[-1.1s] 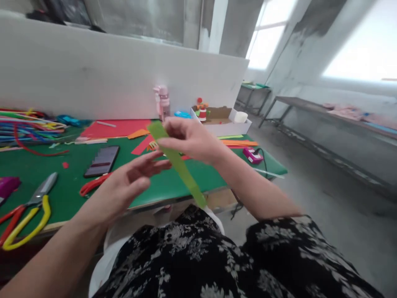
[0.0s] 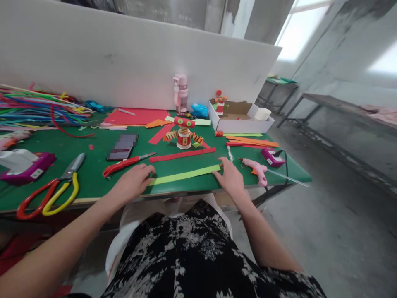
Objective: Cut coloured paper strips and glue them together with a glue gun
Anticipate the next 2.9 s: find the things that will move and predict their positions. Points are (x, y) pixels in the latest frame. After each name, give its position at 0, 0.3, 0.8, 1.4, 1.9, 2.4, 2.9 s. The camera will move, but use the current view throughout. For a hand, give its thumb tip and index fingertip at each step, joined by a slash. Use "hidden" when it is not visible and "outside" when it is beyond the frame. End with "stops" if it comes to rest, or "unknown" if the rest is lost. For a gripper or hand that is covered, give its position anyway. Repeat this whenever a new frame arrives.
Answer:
lime green paper strip: (185, 175) (174, 177) (174, 177) (174, 177) (179, 191) (180, 190) (173, 187)
left hand: (150, 176)/(153, 175) (152, 184)/(163, 167) (147, 198)/(144, 182) (114, 160)/(121, 158) (141, 176)/(145, 171) (153, 175)/(155, 170) (154, 158)/(157, 161)
right hand: (217, 170)/(219, 161) (185, 182)/(182, 167) (201, 181)/(201, 168) (165, 183)/(164, 176) (168, 185)/(168, 178) (168, 185)/(169, 178) (167, 165)/(171, 170)

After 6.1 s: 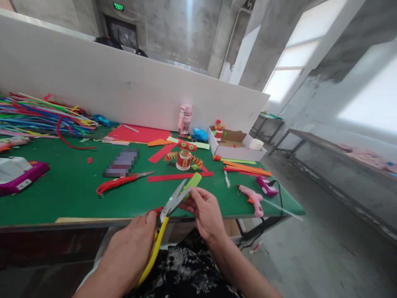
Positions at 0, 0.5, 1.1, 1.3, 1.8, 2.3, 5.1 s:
lime green paper strip: (186, 190) (187, 189) (190, 188) (191, 187) (187, 191) (188, 191) (169, 225)
left hand: (145, 231)/(155, 221) (148, 231)/(156, 220) (147, 232)/(158, 223) (147, 233)/(158, 226) stops
right hand: (189, 187)/(186, 192) (189, 186)/(185, 192) (191, 186)/(186, 191) (191, 186)/(185, 191) (186, 191)/(180, 200) (186, 190)/(182, 198) (152, 203)/(150, 213)

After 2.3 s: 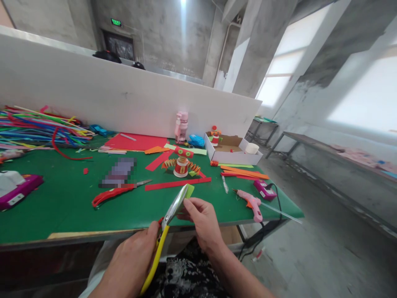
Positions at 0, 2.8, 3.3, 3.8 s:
lime green paper strip: (185, 199) (172, 234) (171, 200) (183, 204)
scissors with red and yellow handles: (164, 224) hidden (146, 220) (125, 200)
right hand: (183, 197)/(179, 206) (148, 213)/(146, 223) (179, 171)/(181, 175) (216, 188)/(219, 191)

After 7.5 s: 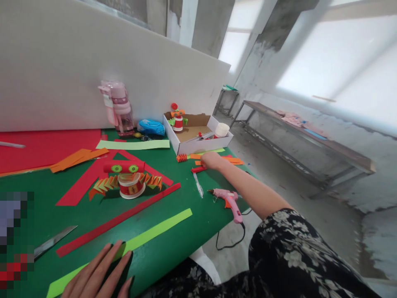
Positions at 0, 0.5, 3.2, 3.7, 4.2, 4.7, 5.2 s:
orange paper strip: (226, 160) (193, 151) (129, 245) (126, 243) (133, 238) stops
right hand: (205, 164)/(204, 164) (196, 152)/(194, 152) (147, 275)/(147, 237) (146, 272)/(149, 234) (150, 266)/(149, 233) (148, 256)/(151, 226) (102, 290)/(105, 253)

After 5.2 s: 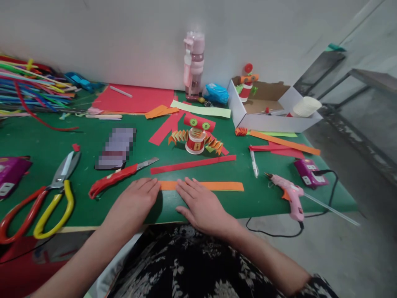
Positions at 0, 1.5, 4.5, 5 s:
lime green paper strip: hidden (169, 219) (203, 199) (203, 199)
orange paper strip: (201, 185) (181, 213) (212, 193) (203, 210)
scissors with red and yellow handles: (55, 185) (55, 185) (169, 211) (166, 210)
left hand: (149, 194)/(160, 186) (132, 193)/(125, 193) (194, 261)/(180, 247) (184, 252)/(174, 241)
right hand: (173, 208)/(174, 186) (201, 261)/(202, 236) (221, 180)/(223, 172) (179, 242)/(184, 240)

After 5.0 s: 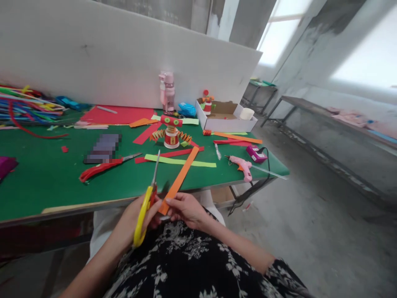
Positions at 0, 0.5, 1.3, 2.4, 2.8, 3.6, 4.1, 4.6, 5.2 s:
orange paper strip: (181, 178) (178, 176) (177, 176) (175, 178) (174, 178) (173, 183) (171, 184) (171, 186) (170, 187)
scissors with red and yellow handles: (151, 192) (142, 207) (130, 229) (132, 229) (130, 230) (135, 227) (132, 230) (137, 225) (136, 228)
right hand: (162, 198)/(167, 202) (149, 201)/(153, 203) (150, 203)/(151, 205) (150, 207)/(152, 209) (153, 203)/(153, 204) (152, 206)/(154, 212) (158, 197)/(158, 203) (155, 200)/(157, 208) (157, 198)/(158, 205)

